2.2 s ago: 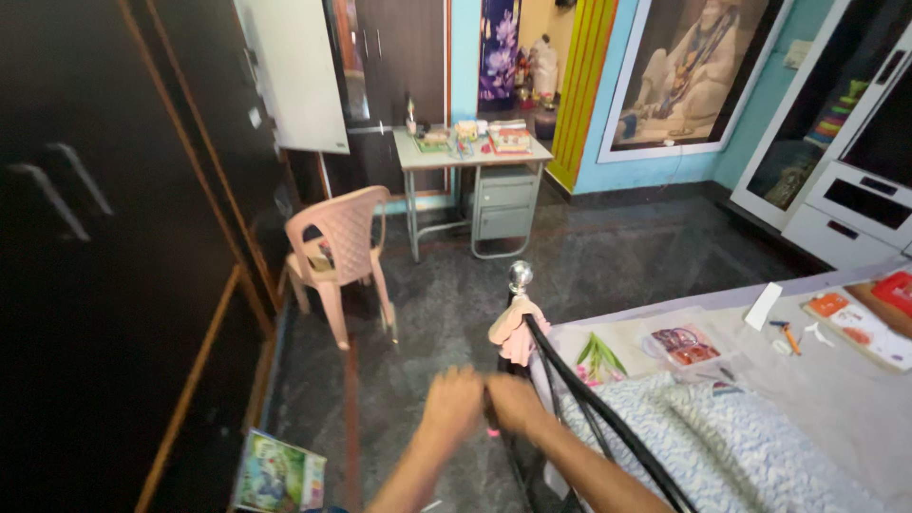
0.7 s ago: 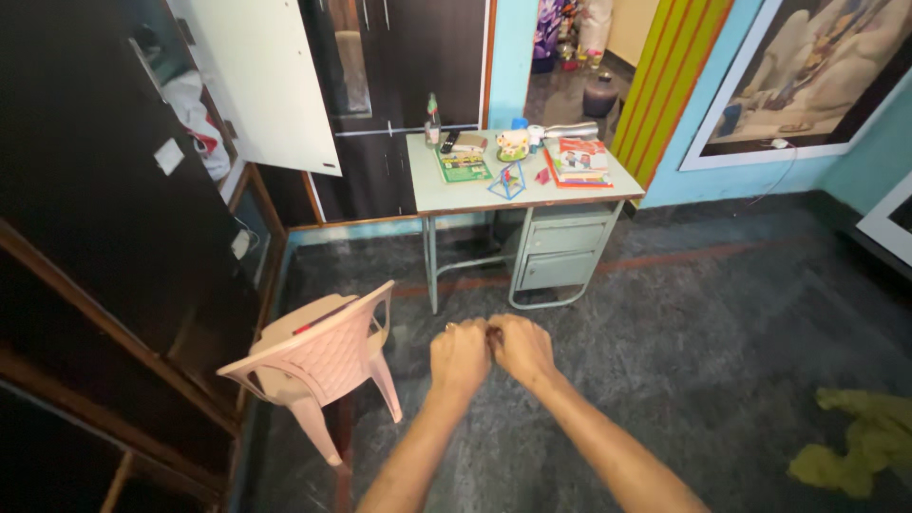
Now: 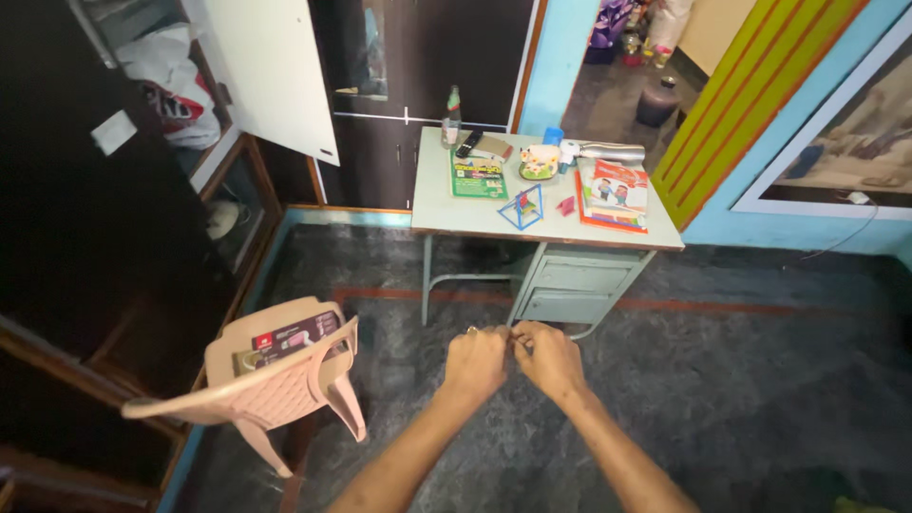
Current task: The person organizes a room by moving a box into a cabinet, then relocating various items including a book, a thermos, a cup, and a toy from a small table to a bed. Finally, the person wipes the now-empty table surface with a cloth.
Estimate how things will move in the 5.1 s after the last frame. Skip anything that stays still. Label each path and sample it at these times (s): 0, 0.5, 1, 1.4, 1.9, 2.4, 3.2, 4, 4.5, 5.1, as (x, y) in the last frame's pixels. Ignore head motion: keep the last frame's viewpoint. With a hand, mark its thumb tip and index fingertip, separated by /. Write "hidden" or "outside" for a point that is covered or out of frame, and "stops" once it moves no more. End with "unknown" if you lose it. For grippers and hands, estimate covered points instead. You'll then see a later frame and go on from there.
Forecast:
pink plastic chair: (271, 373) (271, 373) (271, 373) (271, 373) (271, 373) (274, 376) (347, 376) (306, 411) stops
maroon hair dryer box: (289, 342) (289, 342) (289, 342) (289, 342) (289, 342) (289, 342) (289, 342) (392, 389) (400, 362) (447, 326)
left hand: (498, 354)/(501, 343) (513, 276)/(509, 276) (491, 254)/(486, 258) (465, 305)/(447, 288) (393, 363)/(350, 358) (336, 375)/(276, 395) (291, 422)/(239, 407) (379, 381)/(368, 410) (408, 362)/(377, 376) (462, 325)/(423, 314)
right hand: (516, 344)/(515, 332) (521, 276)/(519, 268) (497, 250)/(491, 246) (453, 284)/(451, 281) (374, 336)/(351, 309) (355, 337)/(352, 335) (419, 434)/(384, 427) (407, 379)/(399, 367) (434, 362)/(416, 338) (438, 199)/(415, 208)

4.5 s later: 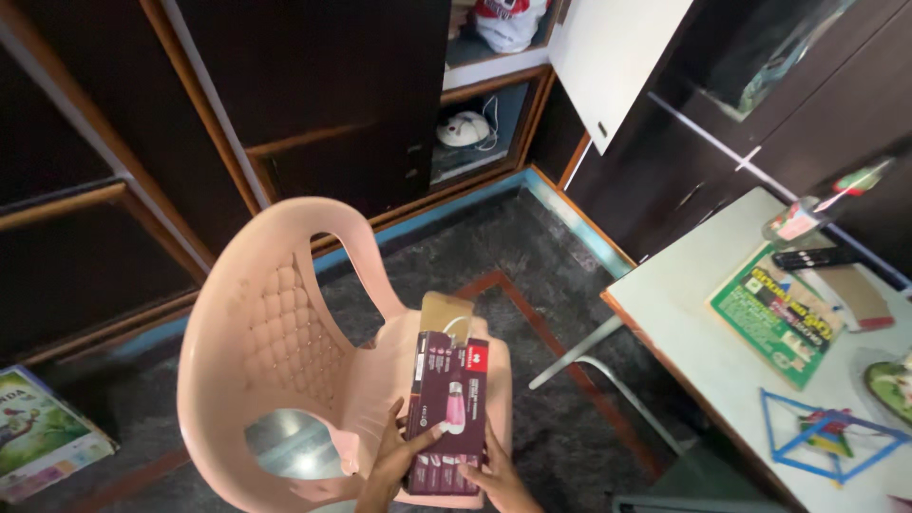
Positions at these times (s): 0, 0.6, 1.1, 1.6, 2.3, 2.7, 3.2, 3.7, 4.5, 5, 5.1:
maroon hair dryer box: (447, 409) (531, 493) outside outside (677, 406) (632, 216) (602, 65) outside outside outside outside
left hand: (437, 430)/(404, 400) outside/(465, 433) outside/(505, 430) outside/(562, 433) (596, 443)/(560, 349) (563, 283)/(532, 225) (549, 133)/(517, 114) outside outside outside outside
right hand: (458, 469)/(477, 414) (668, 304)/(617, 278) (685, 358)/(638, 324) (762, 435)/(688, 355) (724, 227)/(695, 224) (683, 108)/(661, 103) outside (598, 53)/(583, 42) outside outside outside

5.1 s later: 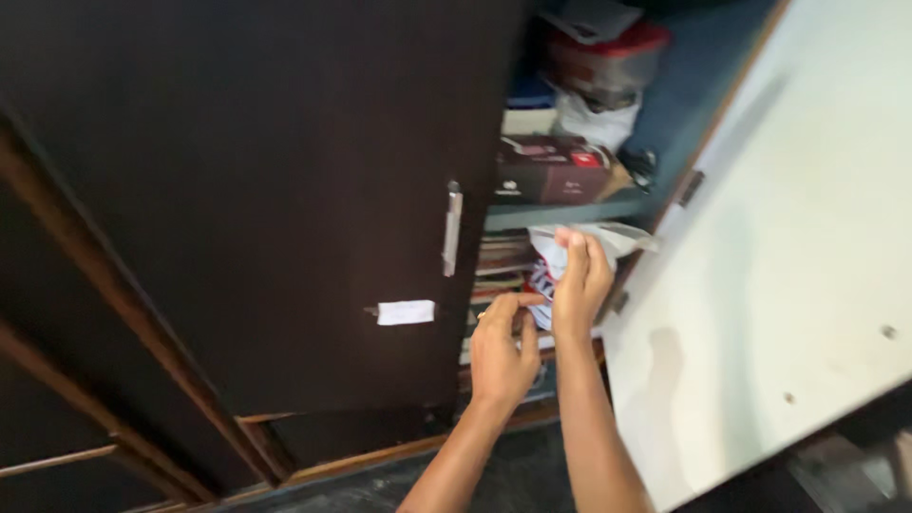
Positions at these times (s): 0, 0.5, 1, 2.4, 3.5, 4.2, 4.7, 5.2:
cabinet door, dark outside and white inside: (770, 256) (770, 256) (792, 278) (619, 180) (555, 315) (555, 315) (555, 315) hidden
left hand: (529, 318)/(537, 303) (704, 420)/(725, 421) (547, 360)/(506, 306) (468, 335)/(436, 280) outside outside outside outside
right hand: (579, 241)/(562, 240) (831, 407)/outside (757, 383)/(763, 357) (488, 241)/(493, 240) outside outside outside outside

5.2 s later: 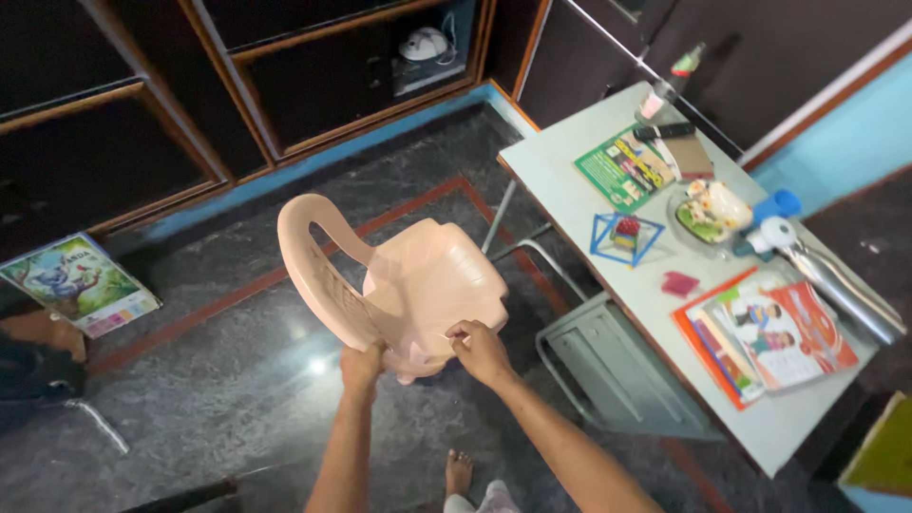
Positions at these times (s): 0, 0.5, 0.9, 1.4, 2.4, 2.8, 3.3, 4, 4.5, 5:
pink plastic chair: (396, 292) (434, 325) (452, 328) (451, 343) stops
left hand: (382, 344)/(373, 336) (451, 397)/(427, 388) (475, 394)/(426, 370) (707, 440)/(687, 402) (785, 359)/(757, 330) (849, 383)/(805, 343) (856, 390)/(832, 357) (847, 393)/(828, 355) (850, 393)/(833, 356) (846, 395)/(821, 354)
right hand: (452, 340)/(450, 334) (482, 410)/(475, 403) (536, 426)/(533, 414) (722, 448)/(716, 430) (800, 340)/(794, 328) (889, 320)/(885, 293) (859, 347)/(847, 307) (863, 347)/(851, 300) stops

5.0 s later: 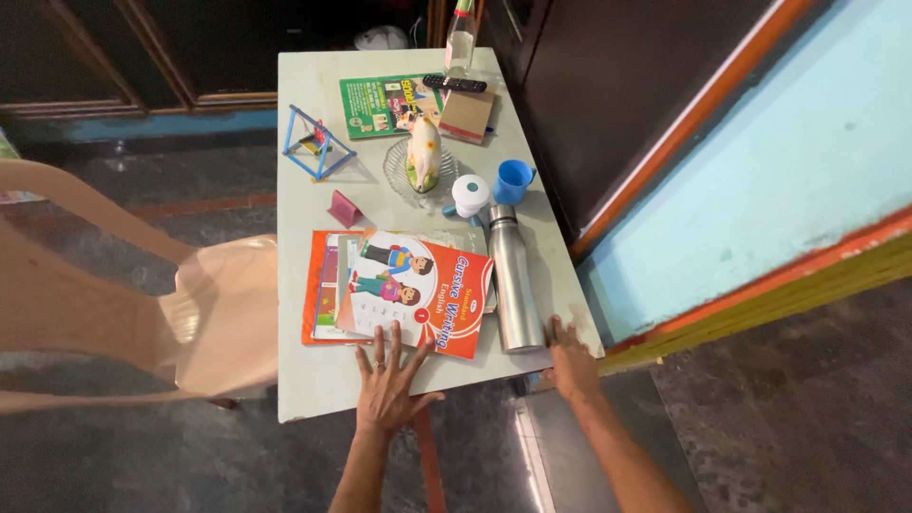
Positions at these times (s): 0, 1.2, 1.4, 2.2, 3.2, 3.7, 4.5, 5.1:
pink plastic chair: (157, 306) (157, 306) (157, 306) (157, 306) outside (1, 248) (132, 206) (154, 219)
small pale green table: (425, 221) (424, 222) (423, 218) (398, 200) stops
left hand: (446, 399)/(431, 335) (448, 397)/(429, 333) (444, 388)/(430, 335) (125, 414)/(122, 408) outside outside outside (144, 217)/(153, 211)
right hand: (544, 376)/(558, 315) (545, 374)/(559, 316) (555, 334)/(554, 316) (206, 402)/(206, 392) outside (20, 272)/(18, 266) (50, 226)/(53, 222) (135, 215)/(142, 207)

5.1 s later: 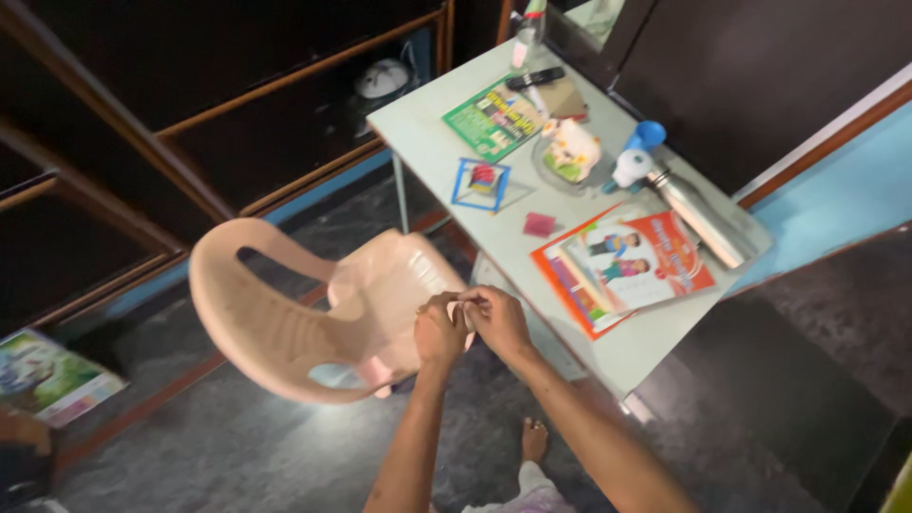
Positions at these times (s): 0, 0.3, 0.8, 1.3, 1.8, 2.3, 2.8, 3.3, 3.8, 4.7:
blue stick-frame toy swing: (480, 184) (480, 184) (480, 184) (489, 192) (493, 196) (480, 295) outside outside hidden hidden
white and teal toy figure: (628, 170) (628, 170) (628, 170) (625, 172) (657, 156) (580, 247) (578, 511) outside hidden hidden
left hand: (461, 305)/(459, 296) (520, 254)/(510, 240) (515, 206)/(501, 181) (504, 187)/(503, 188) (501, 204)/(496, 200) (495, 319)/(491, 317) outside outside unknown
right hand: (467, 305)/(464, 297) (553, 255)/(548, 249) (617, 193)/(624, 168) (616, 184)/(625, 150) (646, 163)/(673, 131) (572, 255)/(594, 211) outside/(584, 457) outside unknown

